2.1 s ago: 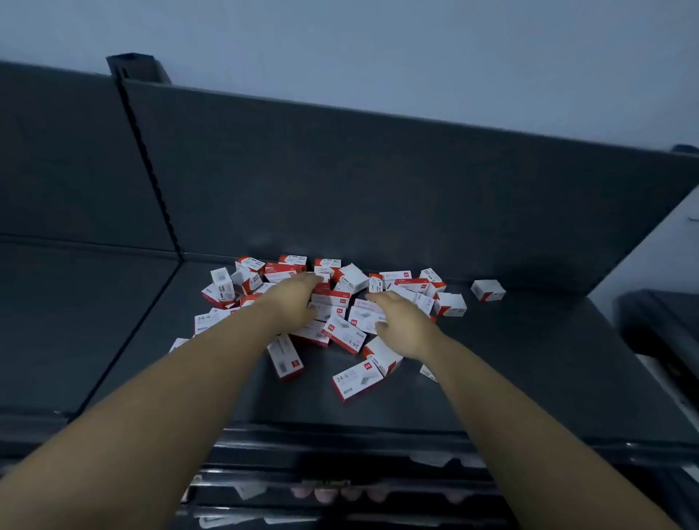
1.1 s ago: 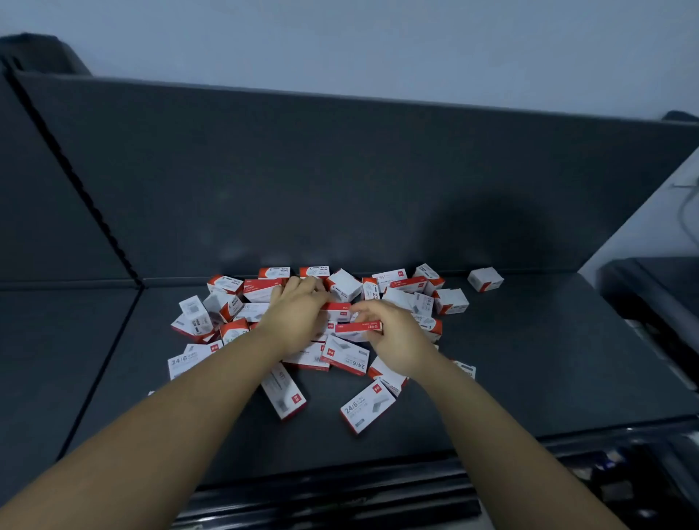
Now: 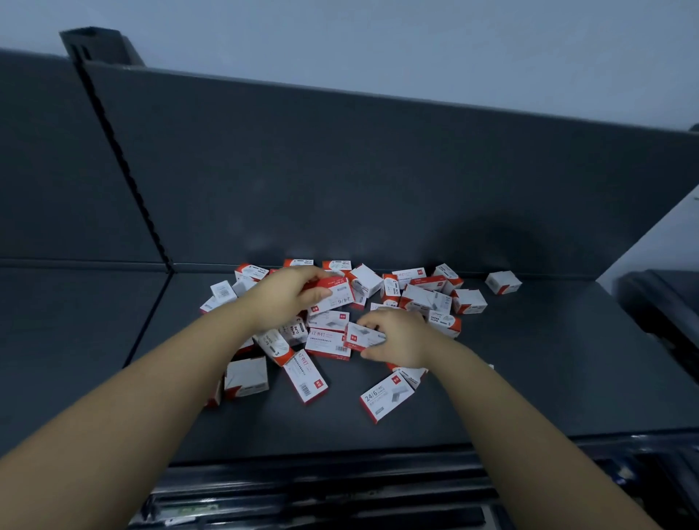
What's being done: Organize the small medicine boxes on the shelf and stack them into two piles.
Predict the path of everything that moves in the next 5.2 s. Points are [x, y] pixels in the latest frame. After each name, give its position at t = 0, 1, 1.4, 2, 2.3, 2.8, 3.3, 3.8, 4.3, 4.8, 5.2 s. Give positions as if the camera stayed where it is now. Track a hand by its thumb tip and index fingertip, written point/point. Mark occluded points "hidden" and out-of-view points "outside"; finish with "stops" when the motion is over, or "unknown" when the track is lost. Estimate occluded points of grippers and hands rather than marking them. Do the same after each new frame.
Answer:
stack of flat red-and-white boxes: [330, 294] [281, 290] [279, 289] [259, 308] [262, 344] [201, 376] outside outside outside outside outside
stack of flat red-and-white boxes: [365, 338] [328, 319] [333, 304] [313, 312] [325, 346] [273, 371] [32, 353] outside outside outside outside
left hand: [329, 289]/[329, 275] [280, 280]/[282, 269] [280, 280]/[284, 268] [264, 307]/[271, 281] [265, 344]/[275, 310] [203, 384]/[218, 342] outside outside outside outside outside
right hand: [358, 350]/[356, 323] [322, 326]/[327, 319] [327, 313]/[332, 292] [303, 322]/[300, 296] [313, 358]/[308, 330] [259, 390]/[251, 361] [9, 375]/outside outside outside outside outside

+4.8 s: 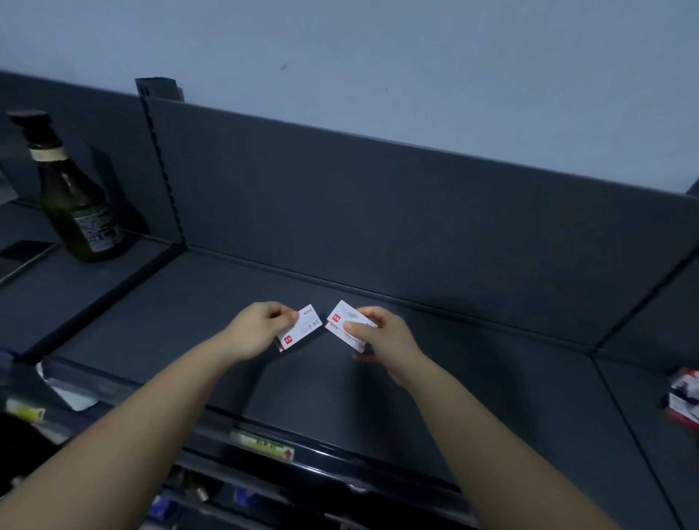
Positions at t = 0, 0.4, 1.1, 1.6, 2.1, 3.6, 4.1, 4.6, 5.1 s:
stack of flat red-and-white boxes: [298, 328] [275, 330] [262, 305] [260, 288] [265, 282] hidden hidden hidden hidden
stack of flat red-and-white boxes: [351, 325] [311, 335] [298, 323] [288, 304] [290, 304] [290, 304] hidden hidden hidden
left hand: [296, 315]/[297, 325] [269, 317]/[276, 322] [263, 313]/[260, 286] [254, 293]/[256, 277] [264, 281]/[266, 256] [598, 402]/[599, 350] [698, 412]/outside outside outside
right hand: [345, 326]/[347, 318] [304, 334]/[307, 325] [298, 334]/[300, 305] [291, 313]/[298, 299] [300, 312]/[313, 292] outside outside outside outside

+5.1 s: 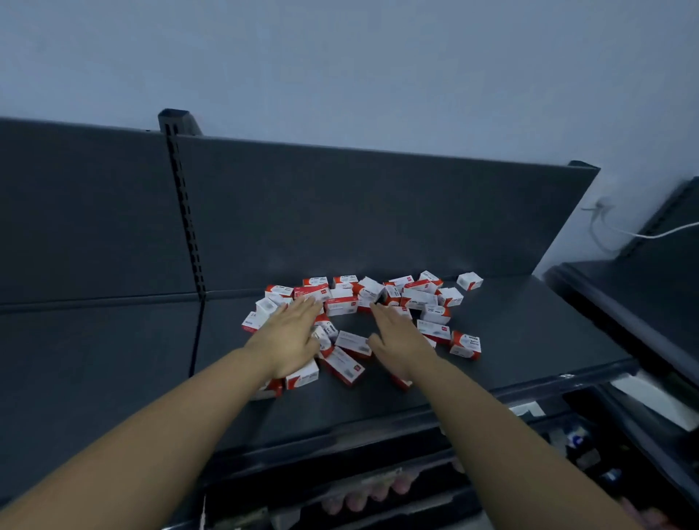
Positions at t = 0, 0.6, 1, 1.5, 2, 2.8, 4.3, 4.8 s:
stack of flat red-and-white boxes: [343, 365] [349, 369] [358, 367] [374, 341] stops
stack of flat red-and-white boxes: [434, 331] [434, 331] [434, 331] [432, 329] [431, 328] [396, 310] [387, 284] [391, 295]
left hand: [317, 332]/[322, 295] [333, 369]/[352, 344] [343, 386]/[345, 360] [374, 344]/[368, 332] [371, 351]/[368, 330] [371, 352]/[364, 330] [383, 300]/[367, 259] [390, 300]/[379, 277]
right hand: [371, 332]/[373, 300] [366, 360]/[365, 329] [372, 353]/[368, 334] [407, 325]/[396, 304] [436, 331]/[427, 320] [399, 318]/[391, 297] [383, 296]/[384, 269] [390, 310]/[381, 279]

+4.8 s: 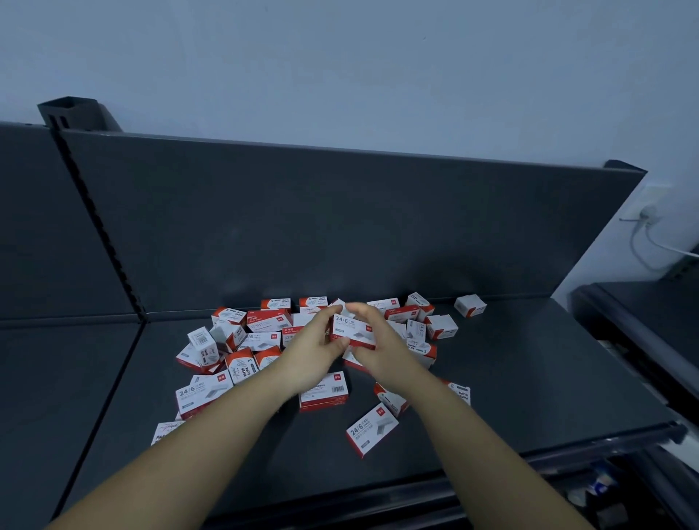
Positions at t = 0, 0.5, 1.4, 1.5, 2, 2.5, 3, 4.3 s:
stack of flat red-and-white boxes: [323, 390] [328, 389] [215, 328] [200, 333] [139, 368] [26, 416] outside outside
stack of flat red-and-white boxes: [354, 331] [356, 355] [287, 334] [268, 336] [198, 364] [69, 420] outside outside
left hand: [350, 340]/[343, 306] [314, 407]/[318, 376] [216, 341]/[214, 319] [202, 348]/[200, 326] [137, 383]/[136, 359] [21, 434]/[21, 403] outside outside
right hand: [353, 349]/[344, 309] [360, 368]/[359, 336] [294, 350]/[296, 323] [275, 353]/[277, 326] [217, 374]/[216, 328] [112, 426]/[112, 382] outside outside

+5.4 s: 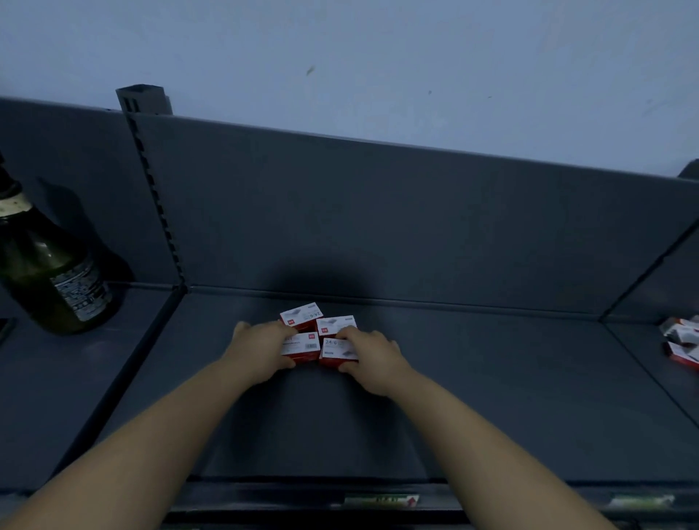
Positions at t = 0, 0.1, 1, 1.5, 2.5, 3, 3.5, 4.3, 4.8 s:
stack of flat red-and-white boxes: [339, 351] [337, 346] [360, 351] [374, 355] hidden hidden hidden hidden hidden
left hand: [296, 355]/[296, 333] [296, 350]/[297, 327] [379, 323]/[373, 284] [509, 353]/[501, 309] outside outside outside outside outside
right hand: [340, 363]/[338, 334] [339, 357]/[338, 329] [424, 331]/[429, 298] [556, 364]/[556, 327] outside outside outside outside outside

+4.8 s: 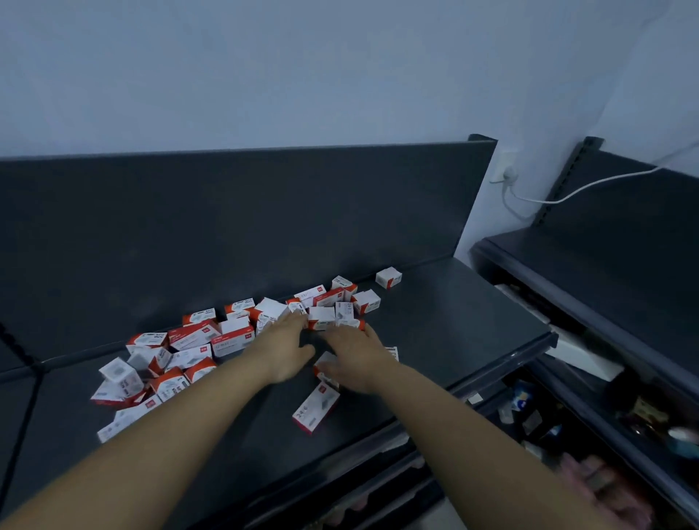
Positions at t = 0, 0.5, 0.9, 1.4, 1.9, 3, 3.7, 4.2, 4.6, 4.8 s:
flat red-and-white box: [331, 297] [331, 297] [331, 297] [325, 303] [325, 358] [317, 348] [301, 355] stops
flat red-and-white 24/6 box: [316, 407] [316, 407] [316, 407] [316, 407] [316, 407] [318, 361] [301, 368] stops
flat red-and-white box: hidden hidden [363, 294] [361, 294] [359, 294] [359, 294] [356, 296] [354, 306] stops
flat red-and-white box: [310, 295] [310, 295] [310, 295] [310, 295] [310, 295] [310, 295] [310, 295] [323, 294] [322, 297] [325, 305]
orange-and-white paper clip box: [327, 367] [347, 348] [380, 322] [388, 331] stops
left hand: [311, 347]/[308, 318] [317, 338]/[307, 303] [328, 340]/[318, 305] [304, 335]/[298, 302] [293, 330]/[293, 294] [311, 355]/[308, 314] [307, 320]/[299, 317] [318, 304]/[311, 288] [301, 305]/[309, 300] [311, 307]/[318, 298]
right hand: [319, 361]/[316, 327] [338, 353]/[335, 346] [365, 325]/[364, 327] [342, 306]/[322, 291] [325, 346]/[307, 342] [318, 355]/[308, 330] [353, 307]/[366, 288] [366, 312]/[358, 292] [364, 312]/[352, 293] [357, 314]/[345, 295]

